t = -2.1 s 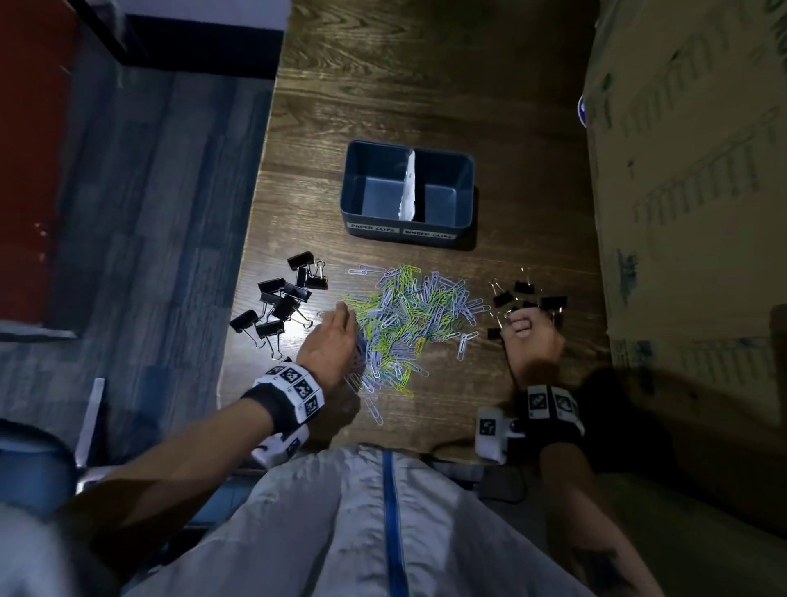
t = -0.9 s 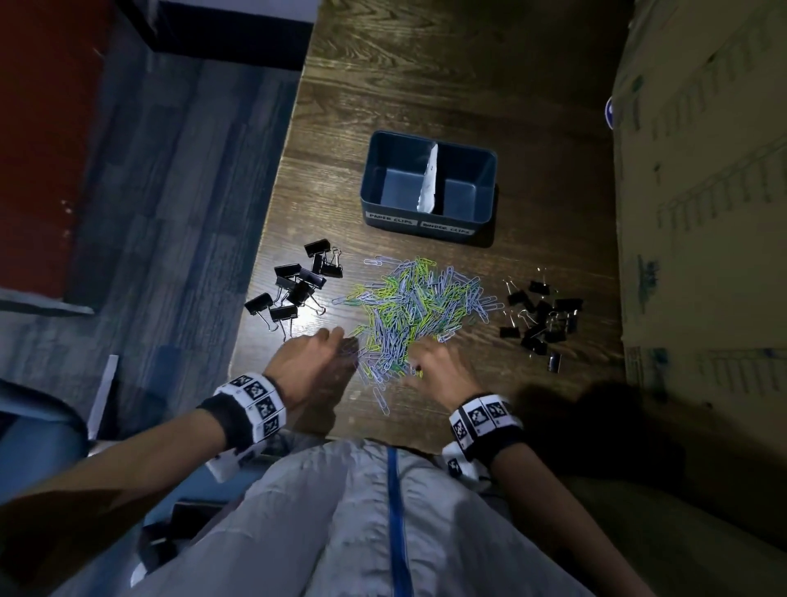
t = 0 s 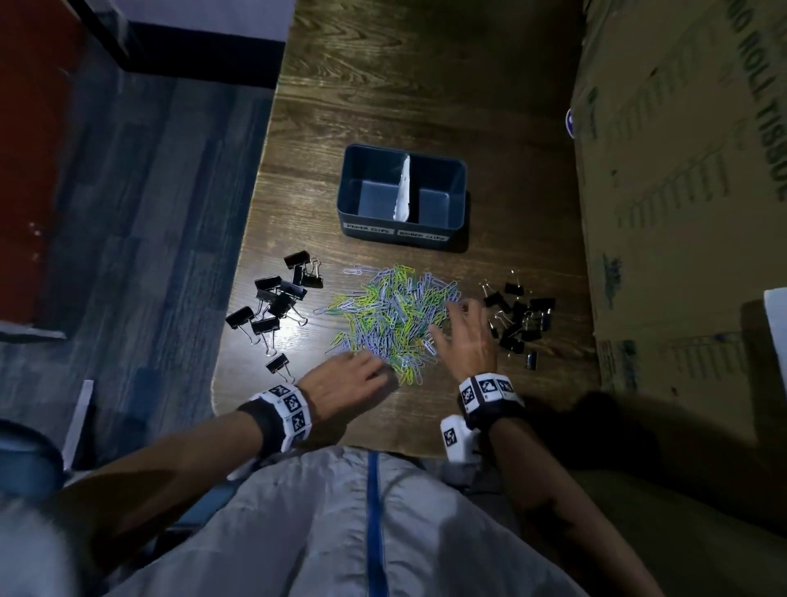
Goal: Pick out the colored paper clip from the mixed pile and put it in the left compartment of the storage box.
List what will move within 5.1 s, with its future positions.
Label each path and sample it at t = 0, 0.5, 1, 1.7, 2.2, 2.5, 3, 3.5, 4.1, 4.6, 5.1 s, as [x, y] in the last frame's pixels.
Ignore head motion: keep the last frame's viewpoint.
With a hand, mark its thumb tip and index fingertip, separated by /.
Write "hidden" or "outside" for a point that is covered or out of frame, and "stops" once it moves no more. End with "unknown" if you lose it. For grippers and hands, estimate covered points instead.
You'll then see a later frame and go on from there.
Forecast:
pile of colored paper clips: [391, 316] [393, 304] [407, 313] [388, 336] [391, 354] [398, 354] [379, 352] [396, 341] [394, 342] [392, 336] [388, 334]
left hand: [356, 407]/[383, 381] [374, 381]/[400, 352] [410, 317]/[394, 279] [391, 364]/[377, 317] [401, 306]/[390, 267] [391, 342]/[404, 310] [374, 386]/[356, 313] [381, 338]/[364, 285] [361, 400]/[350, 316] [365, 370]/[375, 306] [372, 364]/[370, 314]
right hand: [432, 330]/[448, 308] [416, 331]/[422, 311] [407, 323]/[418, 301] [389, 339]/[385, 305] [392, 307]/[407, 281] [415, 318]/[419, 301] [381, 327]/[379, 286] [436, 327]/[436, 304] [430, 402]/[438, 322] [414, 374]/[417, 315] [404, 374]/[419, 319]

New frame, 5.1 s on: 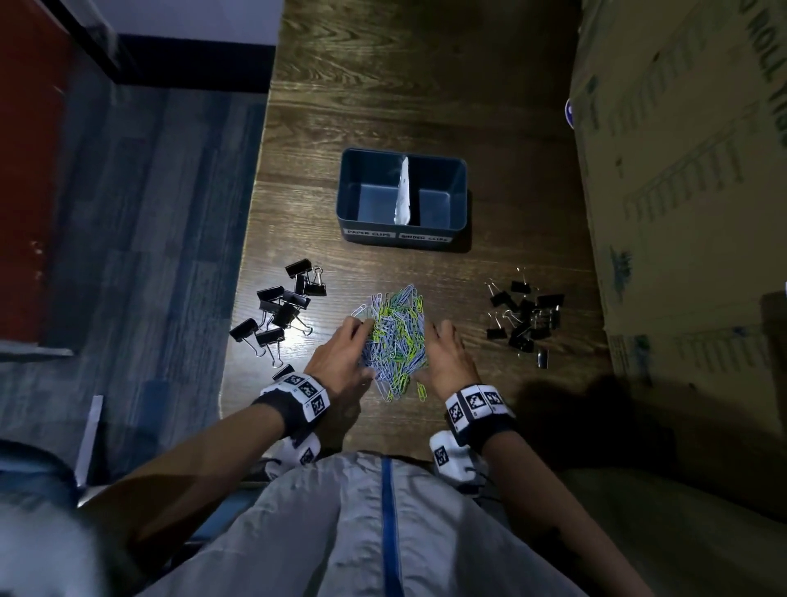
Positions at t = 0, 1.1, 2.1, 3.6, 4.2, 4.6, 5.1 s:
dangling bunch of paper clips: hidden hidden [370, 84] [371, 197] [371, 197] [371, 197] hidden
bunch of lavender paper clips: hidden hidden hidden hidden [374, 243] [389, 157] [378, 184]
pinch of green paper clips: hidden hidden hidden hidden hidden [433, 299] [392, 149]
left hand: [379, 371]/[375, 320] [370, 327]/[374, 328] [342, 36]/[348, 35] [360, 312]/[368, 281] [369, 247]/[370, 245] [382, 164]/[380, 151] [372, 361]/[385, 308]
right hand: [413, 379]/[425, 323] [436, 335]/[421, 334] [432, 264]/[427, 256] [413, 347]/[410, 304] [434, 319]/[424, 316] [438, 297]/[433, 294] [404, 143]/[393, 135]

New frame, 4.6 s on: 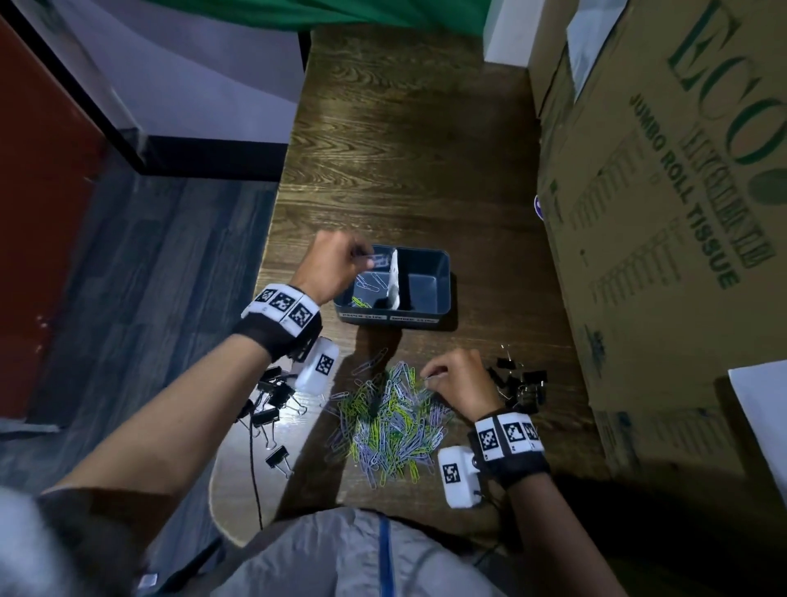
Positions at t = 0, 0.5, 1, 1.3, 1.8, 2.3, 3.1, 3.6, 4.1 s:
bunch of lavender paper clips: [379, 261] [369, 283] hidden hidden hidden hidden hidden hidden hidden
pinch of green paper clips: [422, 380] [381, 255] hidden hidden hidden hidden hidden hidden hidden
left hand: [373, 263]/[372, 252] [365, 441]/[378, 386] [347, 425]/[387, 386] [351, 419]/[383, 385] [353, 405]/[360, 402] [362, 301]/[366, 298] [326, 413]/[335, 393] [381, 449]/[379, 402] [372, 447]/[362, 395]
right hand: [426, 379]/[421, 375] [391, 250]/[382, 244] [397, 377]/[383, 361] [406, 421]/[382, 381] [400, 402]/[392, 396] [396, 376]/[395, 376] [374, 295]/[369, 282] [427, 431]/[437, 403] [397, 443]/[418, 389]

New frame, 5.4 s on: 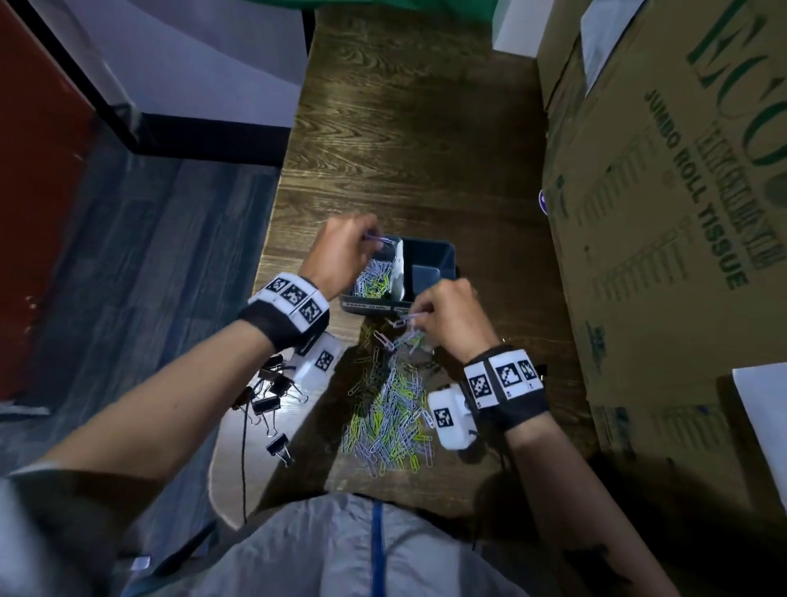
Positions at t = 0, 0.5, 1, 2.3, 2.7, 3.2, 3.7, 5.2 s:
tangled bunch of paper clips: [403, 330] [384, 239] hidden hidden hidden hidden hidden hidden
left hand: [376, 244]/[379, 241] [363, 348]/[359, 330] [405, 360]/[399, 323] [361, 402]/[383, 380] [361, 386]/[378, 382] [369, 317]/[379, 310] [345, 288]/[359, 279] [362, 394]/[371, 384]
right hand: [410, 319]/[411, 317] [386, 231]/[388, 224] [409, 350]/[408, 355] [408, 406]/[397, 380] [415, 388]/[399, 378] [418, 363]/[408, 359] [400, 270]/[392, 262] [420, 395]/[413, 387]

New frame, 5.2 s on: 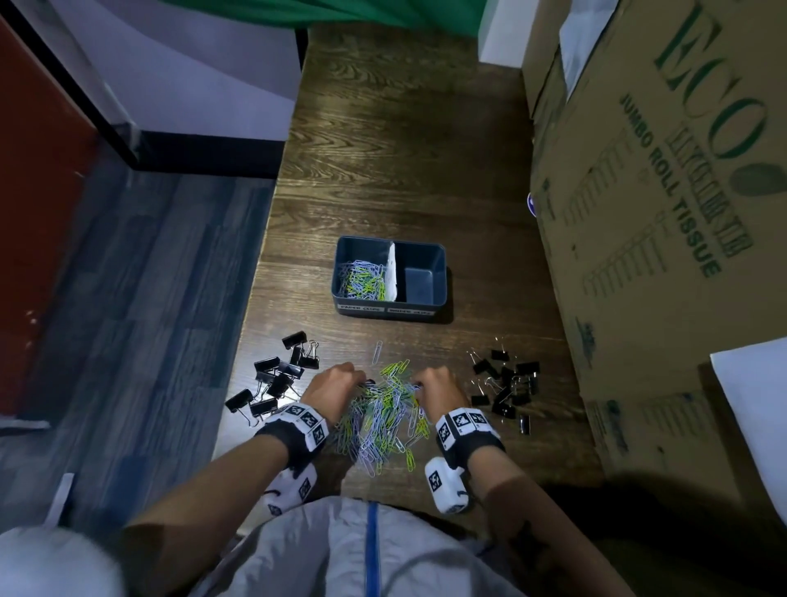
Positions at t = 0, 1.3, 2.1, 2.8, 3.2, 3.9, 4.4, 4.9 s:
left hand: [358, 393]/[367, 384] [335, 359]/[352, 349] [348, 440]/[357, 394] [353, 394]/[355, 390] [360, 296]/[359, 290] [365, 377]/[364, 350] [396, 417]/[401, 380] [349, 462]/[353, 391]
right hand: [415, 394]/[408, 386] [375, 271]/[372, 262] [402, 460]/[406, 389] [405, 400]/[404, 398] [410, 384]/[408, 384] [374, 273]/[380, 273] [411, 405]/[414, 356] [382, 430]/[391, 379]

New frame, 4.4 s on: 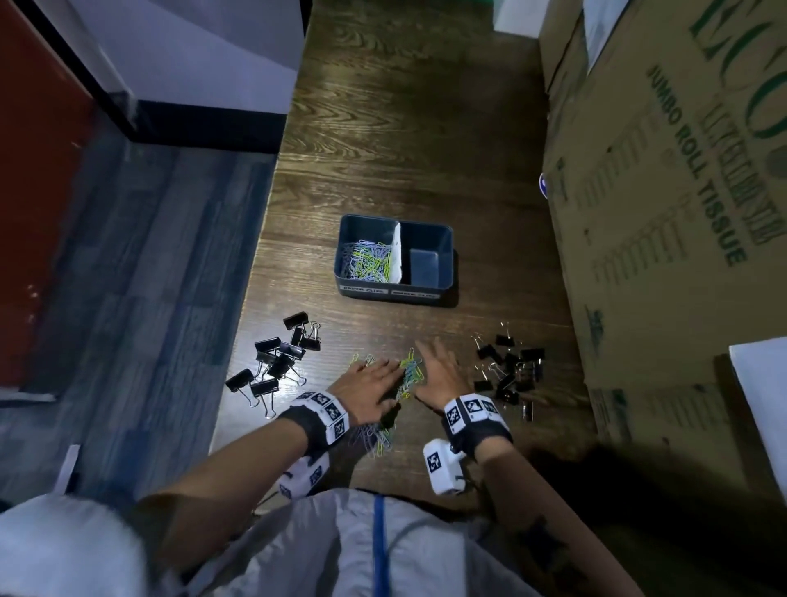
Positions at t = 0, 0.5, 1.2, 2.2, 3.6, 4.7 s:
pile of colored paper clips: [387, 400] [373, 403] [378, 385] stops
left hand: [397, 401]/[404, 364] [350, 444]/[354, 374] [354, 392]/[368, 368] [379, 256]/[375, 236] [352, 400]/[370, 371] [352, 261]/[358, 254]
right hand: [413, 389]/[417, 340] [384, 413]/[393, 363] [398, 391]/[388, 361] [402, 317]/[397, 321] [401, 387]/[382, 365] [396, 287]/[392, 290]

